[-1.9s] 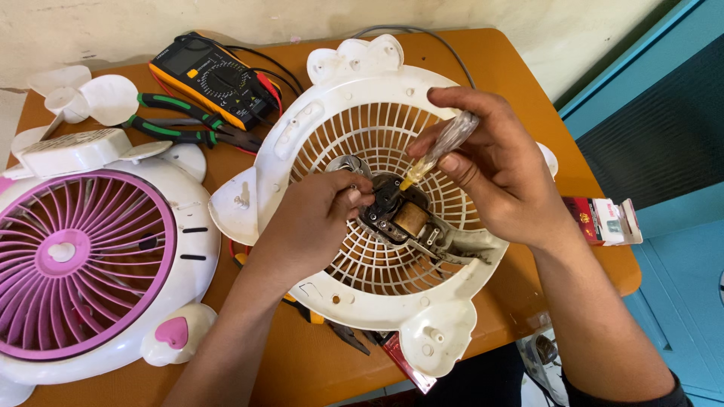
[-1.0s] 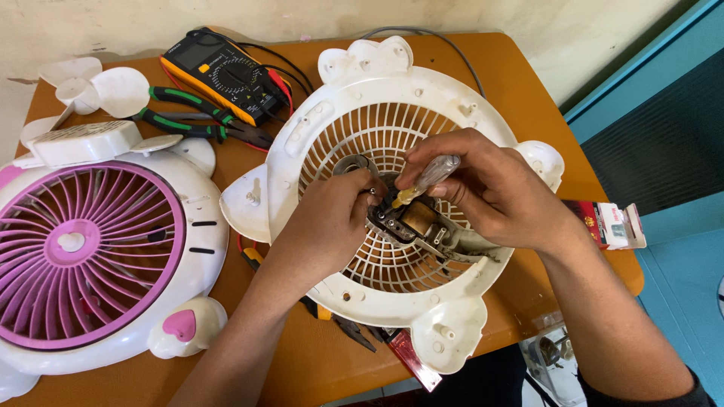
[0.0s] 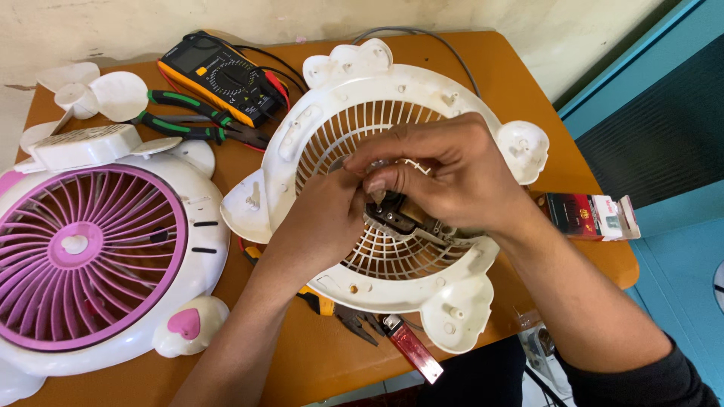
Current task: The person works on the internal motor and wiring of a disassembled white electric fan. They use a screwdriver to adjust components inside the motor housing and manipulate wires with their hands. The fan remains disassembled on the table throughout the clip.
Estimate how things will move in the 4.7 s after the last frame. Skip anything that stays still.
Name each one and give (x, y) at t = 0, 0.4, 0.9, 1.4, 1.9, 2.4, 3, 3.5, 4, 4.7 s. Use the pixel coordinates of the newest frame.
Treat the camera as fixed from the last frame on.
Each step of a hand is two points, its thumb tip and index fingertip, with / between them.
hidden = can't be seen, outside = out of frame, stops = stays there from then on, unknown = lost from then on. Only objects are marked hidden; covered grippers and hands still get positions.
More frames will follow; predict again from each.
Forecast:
clear-handled screwdriver: (379, 188) (384, 181) (388, 194) (403, 182) (418, 170) (414, 204) hidden hidden (422, 186) hidden
white fan housing with motor: (387, 194) (391, 189) (389, 192) (398, 188) (404, 186) (408, 198) (413, 198) (411, 194) (408, 193) (408, 185)
left hand: (356, 193)/(367, 183) (364, 193)/(367, 191) (372, 197)/(380, 170) (392, 195)/(395, 175) (389, 193)/(389, 167) (400, 177)/(406, 172) (395, 205)/(404, 190) (416, 181)/(412, 168) (388, 192)/(386, 180) (390, 191)/(386, 180)
right hand: (370, 177)/(356, 157) (382, 169)/(364, 160) (385, 188)/(369, 193) (359, 151)/(389, 194) (419, 107)/(406, 142) (366, 145)/(406, 182) (372, 168)/(412, 209) (386, 128)/(415, 192) (426, 110)/(420, 167) (416, 102)/(415, 163)

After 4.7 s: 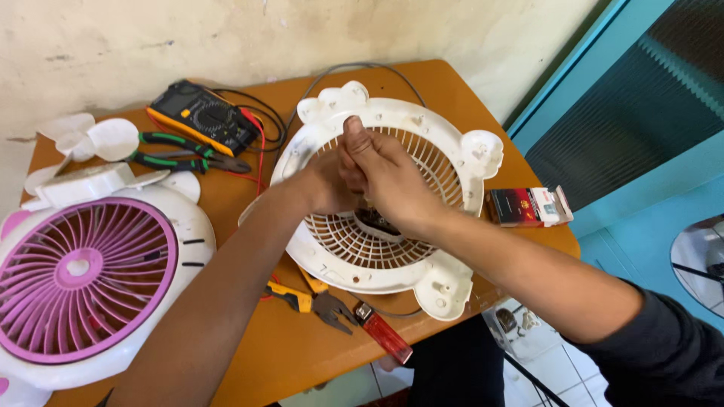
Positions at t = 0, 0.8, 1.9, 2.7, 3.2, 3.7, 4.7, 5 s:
clear-handled screwdriver: hidden hidden hidden (379, 212) (378, 193) (378, 193) (364, 209) (359, 190)
left hand: (361, 205)/(357, 196) (373, 210)/(372, 196) (370, 204)/(368, 190) (380, 206)/(377, 186) (370, 214)/(370, 195) (367, 214)/(360, 200) (363, 215)/(366, 193) (372, 206)/(375, 193)
right hand: (357, 126)/(365, 173) (347, 145)/(383, 185) (347, 145)/(370, 197) (338, 153)/(366, 179) (361, 188)/(371, 167) (375, 183)/(377, 173) (360, 193)/(349, 201) (361, 198)/(363, 203)

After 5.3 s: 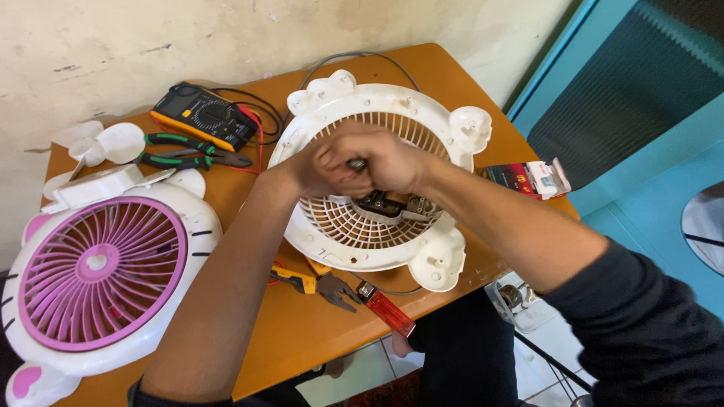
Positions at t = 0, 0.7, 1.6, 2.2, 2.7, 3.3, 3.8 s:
clear-handled screwdriver: (358, 166) hidden (371, 176) (374, 175) (375, 162) (356, 179) (361, 161)
left hand: (368, 181)/(361, 172) (359, 187)/(356, 178) (359, 186)/(360, 168) (316, 143)/(306, 125) (324, 175)/(330, 161) (329, 222)/(345, 226) (328, 214)/(337, 216)
right hand: (335, 156)/(363, 168) (335, 134)/(361, 160) (341, 104)/(368, 144) (373, 145)/(367, 155) (377, 123)/(363, 148) (339, 148)/(385, 163) (338, 161)/(340, 149)

